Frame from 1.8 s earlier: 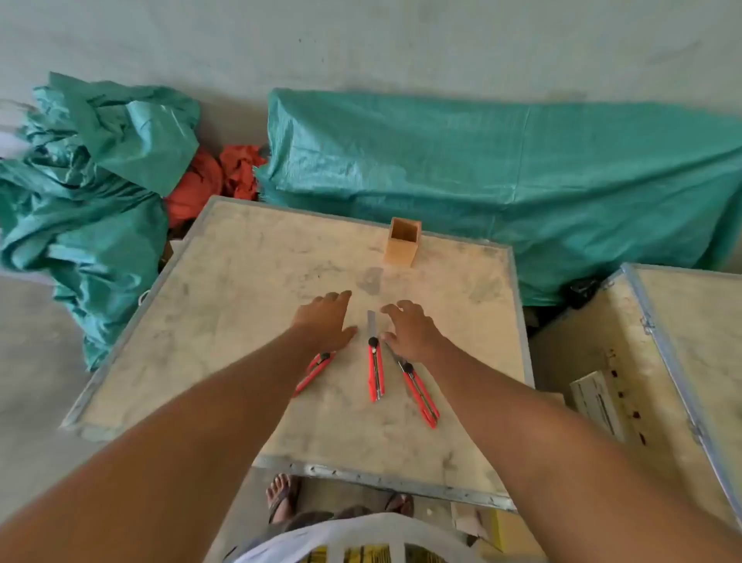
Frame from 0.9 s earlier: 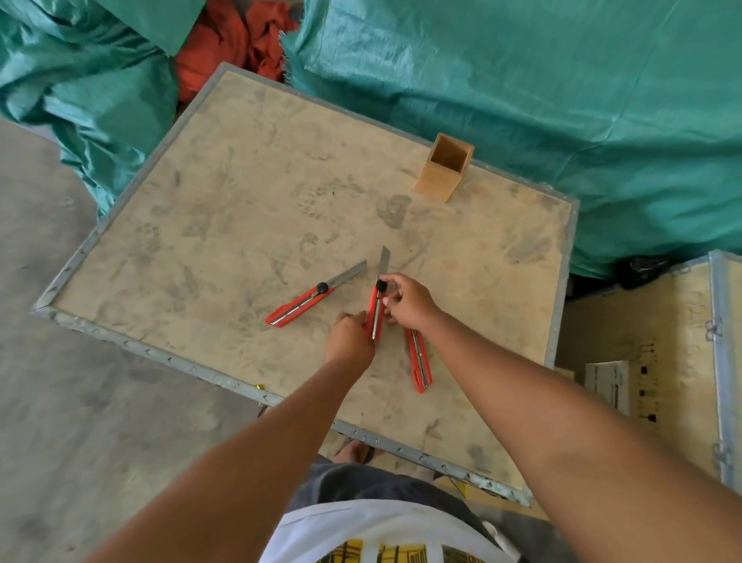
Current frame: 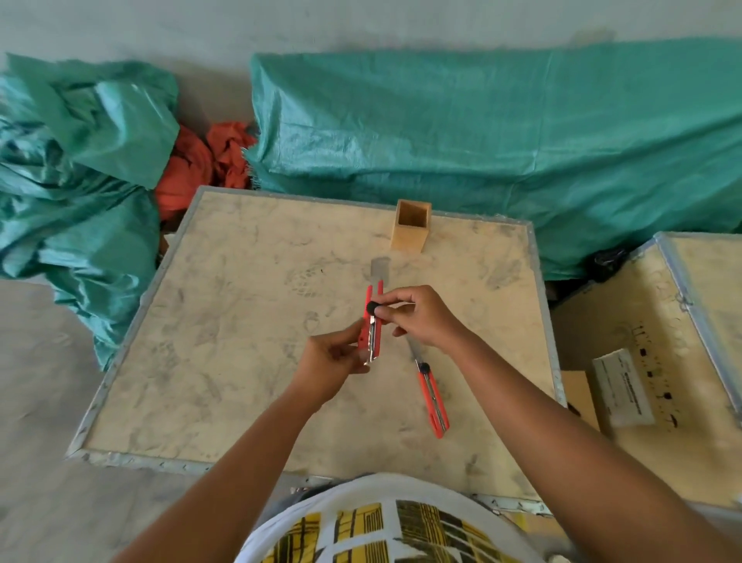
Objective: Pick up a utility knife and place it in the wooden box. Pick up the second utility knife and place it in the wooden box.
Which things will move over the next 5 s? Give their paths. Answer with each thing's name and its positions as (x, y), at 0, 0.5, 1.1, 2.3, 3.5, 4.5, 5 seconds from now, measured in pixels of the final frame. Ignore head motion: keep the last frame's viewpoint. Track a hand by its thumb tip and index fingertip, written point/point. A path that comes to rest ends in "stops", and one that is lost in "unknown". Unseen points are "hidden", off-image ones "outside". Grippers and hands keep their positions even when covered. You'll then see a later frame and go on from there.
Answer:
red utility knife: (373, 318) (375, 298) (391, 293) (427, 180) (419, 210) stops
red utility knife: (322, 378) (322, 378) (322, 378) (322, 378) (322, 378) (330, 379) (346, 350)
left hand: (366, 352)/(370, 320) (362, 339)/(369, 303) (376, 337)/(379, 306) (413, 210)/(420, 184) (373, 267)/(361, 245) (303, 392)/(319, 376) (325, 374)/(339, 337)
right hand: (378, 312)/(372, 300) (376, 322)/(367, 304) (385, 322)/(382, 302) (432, 184)/(431, 172) (394, 274)/(394, 264) (335, 367)/(336, 359) (354, 330)/(355, 317)

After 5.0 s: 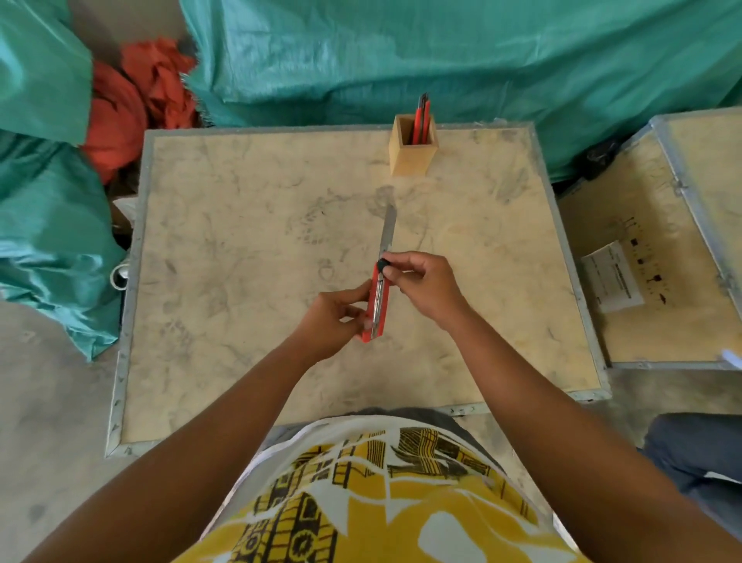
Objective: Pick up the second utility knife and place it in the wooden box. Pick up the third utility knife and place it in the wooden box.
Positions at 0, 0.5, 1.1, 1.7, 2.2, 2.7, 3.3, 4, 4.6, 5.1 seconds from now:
red utility knife: (378, 293) (401, 261) (406, 223) (416, 214) (425, 192) (436, 95) (411, 112) (411, 122) stops
left hand: (369, 321)/(375, 281) (410, 296)/(406, 251) (416, 264)/(411, 216) (425, 255)/(422, 204) (426, 234)/(432, 180) (433, 139)/(432, 88) (409, 151)/(400, 116) (418, 173)/(396, 150) (479, 331)/(447, 310) (485, 339)/(472, 311)
right hand: (389, 271)/(385, 257) (416, 252)/(406, 237) (426, 250)/(412, 234) (428, 242)/(420, 220) (439, 188)/(431, 174) (447, 95)/(443, 78) (422, 120)/(413, 109) (441, 173)/(435, 165) (465, 296)/(449, 285) (459, 298)/(452, 292)

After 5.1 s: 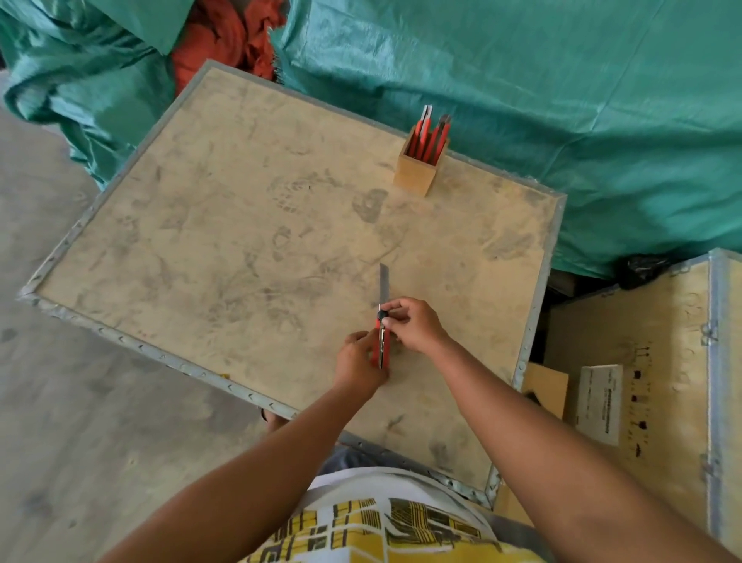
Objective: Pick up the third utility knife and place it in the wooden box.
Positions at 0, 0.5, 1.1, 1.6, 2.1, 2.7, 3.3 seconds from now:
red utility knife: (383, 334) (395, 303) (394, 266) (395, 244) (399, 241) (403, 233) (458, 114)
left hand: (384, 373)/(390, 341) (383, 333)/(392, 294) (375, 305)/(390, 260) (377, 285)/(391, 238) (379, 281)/(395, 235) (382, 273)/(398, 230) (417, 142)/(421, 103)
right hand: (385, 323)/(380, 313) (407, 284)/(405, 272) (398, 276)/(395, 258) (391, 278)/(389, 260) (387, 277)/(395, 257) (406, 240)/(406, 219) (457, 128)/(457, 108)

